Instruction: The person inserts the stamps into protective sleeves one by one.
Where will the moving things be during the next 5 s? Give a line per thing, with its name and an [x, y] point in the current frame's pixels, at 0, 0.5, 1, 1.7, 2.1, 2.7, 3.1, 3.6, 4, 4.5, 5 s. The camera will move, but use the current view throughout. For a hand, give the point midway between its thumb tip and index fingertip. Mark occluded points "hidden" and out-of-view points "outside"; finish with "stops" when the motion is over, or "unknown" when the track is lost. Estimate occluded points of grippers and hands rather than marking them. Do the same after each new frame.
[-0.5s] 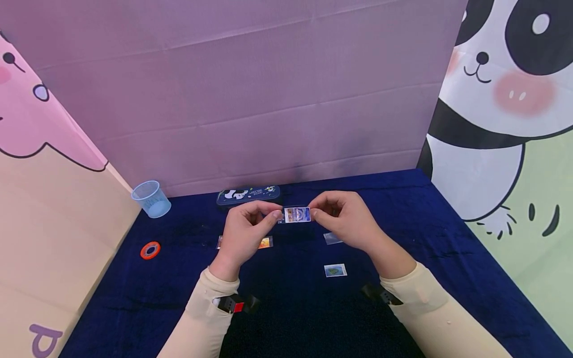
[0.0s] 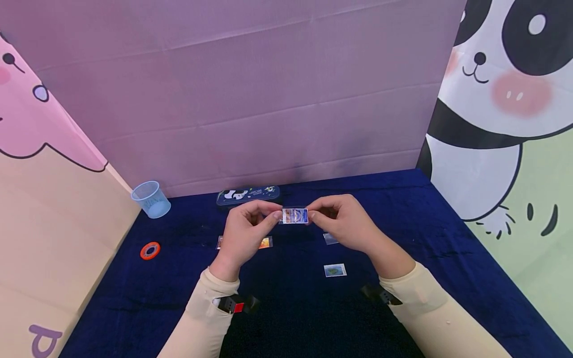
purple picture stamp: [295, 216] [296, 216] [297, 217] [295, 217] [291, 214] [293, 214] [298, 222] [302, 234] [302, 241] stops
clear protective sleeve: [293, 216] [295, 216] [296, 217] [295, 217] [293, 214] [295, 214] [299, 221] [303, 234] [303, 241] stops
green and blue stamp: [335, 271] [335, 271] [335, 271] [335, 271] [335, 271] [335, 271] [335, 271] [334, 271] [335, 271] [336, 271] [345, 251]
left hand: [291, 210] [294, 212] [294, 213] [295, 214] [291, 211] [296, 210] [301, 217] [305, 229] [304, 236] [304, 236] [312, 234]
right hand: [318, 214] [319, 215] [318, 215] [318, 216] [319, 210] [336, 228] [347, 253] [350, 264] [351, 264] [353, 269] [364, 253]

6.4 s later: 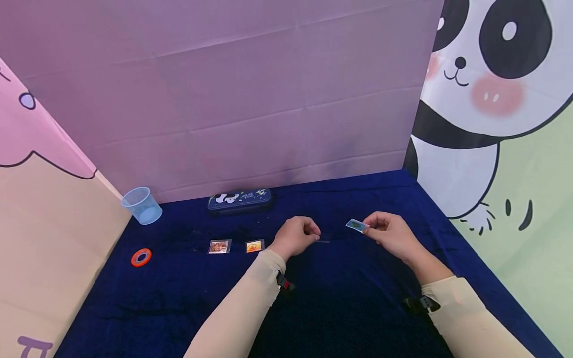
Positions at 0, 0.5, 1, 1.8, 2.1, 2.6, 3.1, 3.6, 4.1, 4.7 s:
green and blue stamp: [357, 226] [346, 230] [321, 246] [315, 259] [314, 262] [313, 260] [312, 262] [311, 265] [311, 268] [310, 271]
clear protective sleeve: [322, 240] [301, 236] [291, 257] [292, 264] [288, 263] [291, 266] [293, 267] [294, 268] stops
left hand: [328, 234] [306, 231] [295, 251] [296, 261] [295, 262] [298, 265] [299, 267] stops
right hand: [370, 227] [360, 228] [336, 242] [329, 256] [329, 258] [328, 256] [327, 258] [327, 262] [327, 264] [325, 267]

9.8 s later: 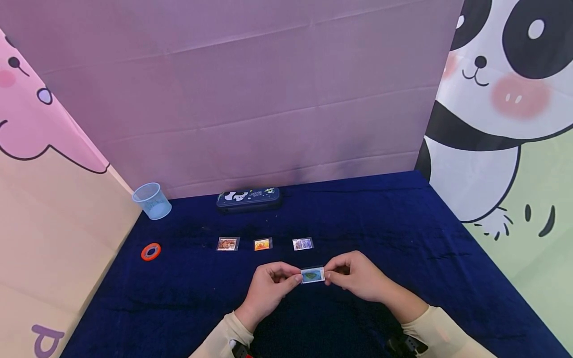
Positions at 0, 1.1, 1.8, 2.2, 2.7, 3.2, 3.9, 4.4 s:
green and blue stamp: [312, 275] [312, 279] [309, 272] [309, 266] [314, 251] [318, 242] [332, 243] [338, 244]
clear protective sleeve: [312, 275] [312, 279] [310, 272] [310, 266] [315, 251] [319, 242] [333, 243] [338, 244]
left hand: [312, 271] [314, 274] [311, 267] [310, 262] [315, 246] [321, 237] [333, 237] [340, 239]
right hand: [333, 272] [334, 276] [336, 268] [340, 260] [346, 247] [353, 220] [361, 200] [370, 205]

